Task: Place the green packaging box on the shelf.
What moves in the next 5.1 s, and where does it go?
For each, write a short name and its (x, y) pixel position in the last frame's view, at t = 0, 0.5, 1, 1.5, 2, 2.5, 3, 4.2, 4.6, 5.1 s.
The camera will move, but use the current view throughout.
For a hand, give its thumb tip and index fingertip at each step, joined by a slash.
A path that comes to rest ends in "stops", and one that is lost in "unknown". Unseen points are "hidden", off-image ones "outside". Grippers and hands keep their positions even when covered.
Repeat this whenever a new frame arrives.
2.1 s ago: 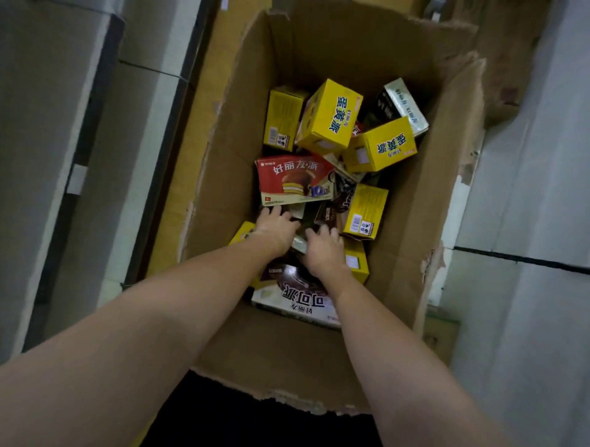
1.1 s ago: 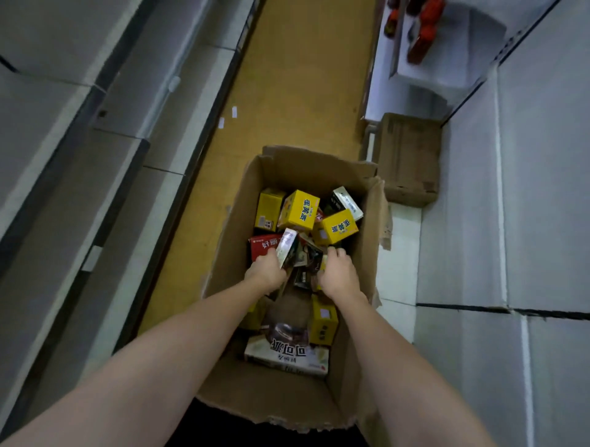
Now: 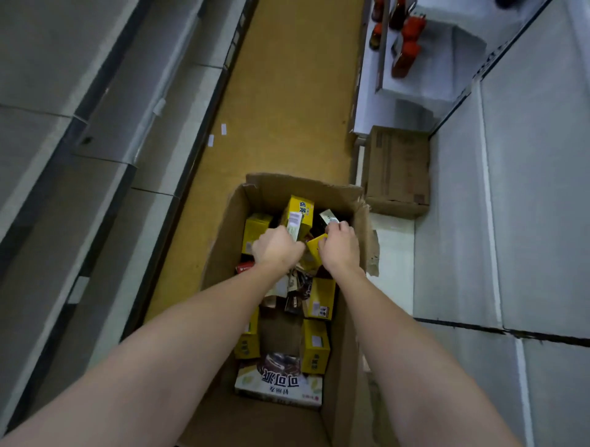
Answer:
dark green pie box: (293, 230) (293, 239) (286, 242) (263, 233) outside outside hidden hidden hidden hidden
dark green pie box: (329, 219) (327, 219) (327, 233) (314, 208) (135, 310) outside hidden hidden hidden hidden
left hand: (296, 244)/(286, 245) (296, 259)/(284, 238) (289, 261)/(277, 238) (259, 254)/(252, 234) outside outside unknown
right hand: (326, 235)/(329, 225) (323, 226)/(325, 220) (312, 238)/(325, 240) (322, 237)/(306, 218) (79, 360)/(76, 320) outside unknown

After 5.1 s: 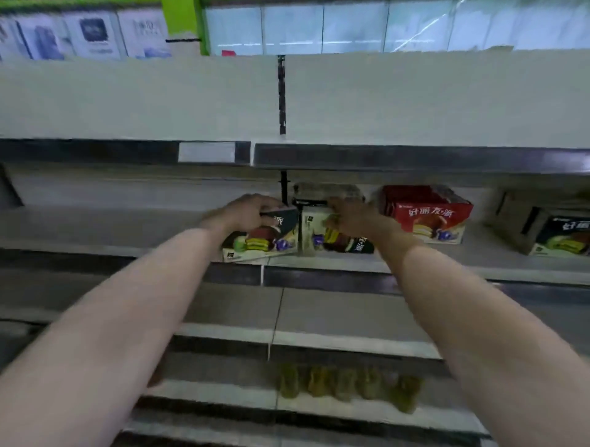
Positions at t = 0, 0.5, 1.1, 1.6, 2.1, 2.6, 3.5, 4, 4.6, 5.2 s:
dark green pie box: (262, 234) (315, 228) (332, 222) (328, 225) stops
dark green pie box: (337, 233) (384, 239) (395, 239) (430, 236) (499, 234) (493, 239) (471, 235) (485, 247) (584, 253) (581, 241)
left hand: (279, 223)/(282, 204) (322, 216)/(322, 198) (341, 210)/(354, 190) (405, 218)/(408, 201) (473, 218)/(477, 201) (473, 189)/(488, 193) (457, 209)/(461, 191) (461, 238)/(463, 217) (561, 243)/(564, 223) (569, 230)/(570, 206)
right hand: (322, 223)/(327, 203) (366, 225)/(369, 206) (382, 230)/(383, 214) (418, 226)/(422, 208) (501, 227)/(503, 216) (504, 229)/(499, 231) (475, 225)/(481, 222) (505, 233)/(490, 218) outside outside

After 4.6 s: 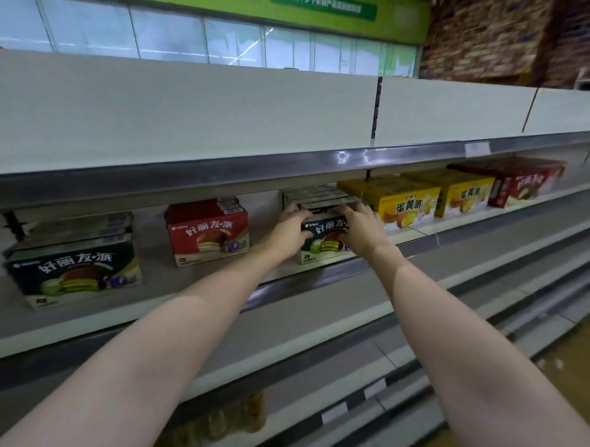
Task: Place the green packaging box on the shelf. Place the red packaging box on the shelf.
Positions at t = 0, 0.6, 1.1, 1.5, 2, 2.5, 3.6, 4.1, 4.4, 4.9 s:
dark green pie box: (327, 237) (328, 226) (337, 224) stops
left hand: (309, 233)/(310, 215) (318, 219)/(316, 199) (319, 223)/(329, 208) (366, 262)/(370, 261) (545, 434)/(552, 436) outside outside outside outside outside
right hand: (338, 233)/(335, 208) (348, 225)/(340, 200) (353, 225)/(353, 204) (402, 270)/(397, 264) outside outside outside outside outside outside

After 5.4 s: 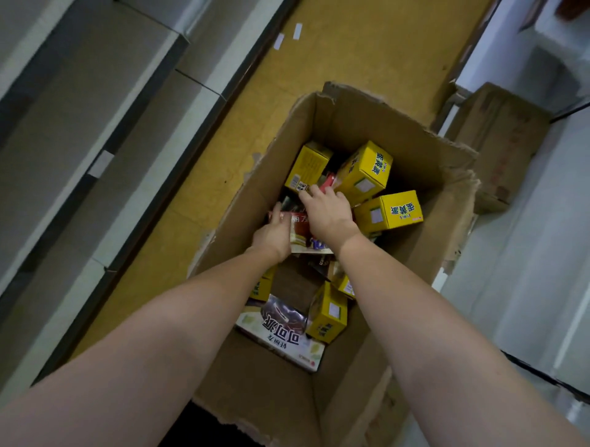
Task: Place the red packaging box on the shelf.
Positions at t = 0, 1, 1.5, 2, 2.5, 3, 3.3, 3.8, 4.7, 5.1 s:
red pie box: (301, 231) (253, 241) outside hidden hidden hidden hidden hidden hidden hidden
red pie box: (327, 187) (301, 242) (23, 287) outside hidden hidden hidden hidden hidden hidden
left hand: (286, 243)/(286, 214) (260, 238)/(246, 223) outside unknown
right hand: (315, 211)/(303, 188) (274, 218)/(290, 215) outside unknown

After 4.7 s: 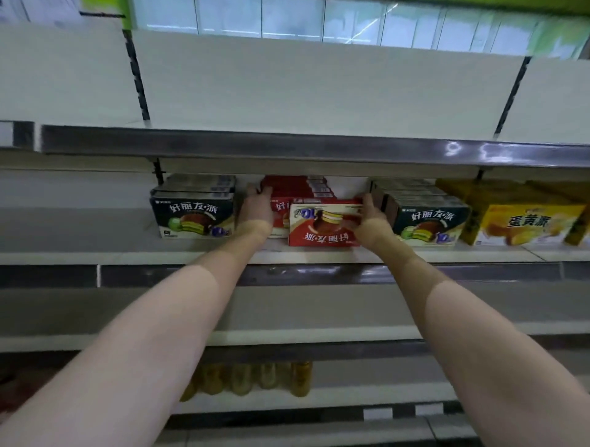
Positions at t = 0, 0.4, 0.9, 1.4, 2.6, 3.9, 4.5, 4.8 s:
red pie box: (293, 210) (293, 216) (349, 261) stops
red pie box: (325, 223) (326, 223) (315, 222) (307, 224) (303, 222) (301, 221) (290, 239) (293, 257)
left hand: (273, 213)/(270, 192) (277, 215)/(272, 187) (291, 214)/(283, 199) (271, 222)/(268, 188) (268, 223)/(267, 191) (275, 205)/(269, 182) (262, 203)/(257, 215) (274, 243)/(262, 245)
right hand: (342, 222)/(353, 201) (343, 214)/(353, 200) (343, 209)/(353, 206) (348, 215)/(344, 222) (324, 239)/(337, 222) (329, 229)/(338, 215) (340, 217)/(336, 223) (325, 243)/(329, 247)

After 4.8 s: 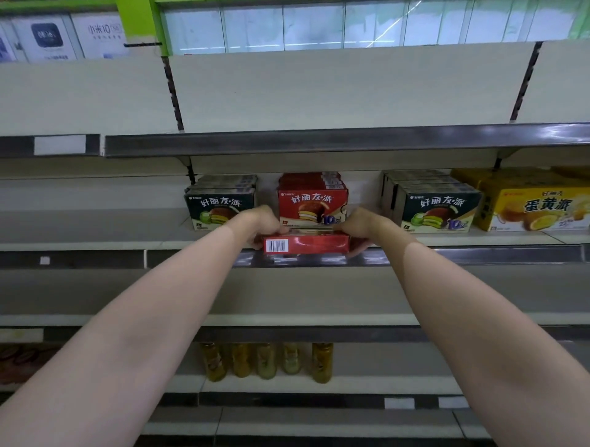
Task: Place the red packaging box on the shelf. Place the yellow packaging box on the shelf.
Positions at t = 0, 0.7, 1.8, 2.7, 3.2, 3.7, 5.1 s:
red pie box: (306, 241) (316, 226) (323, 214) (312, 213) (311, 215) (311, 215) hidden
left hand: (289, 229)/(279, 232) (293, 211)/(288, 220) (295, 216)/(287, 203) (290, 219)/(280, 212) (296, 220)/(290, 221) (426, 362)/(422, 372) unknown
right hand: (336, 229)/(339, 233) (337, 196)/(343, 206) (328, 205)/(338, 191) (338, 217)/(346, 204) (349, 220)/(360, 214) (460, 372)/(460, 372) unknown

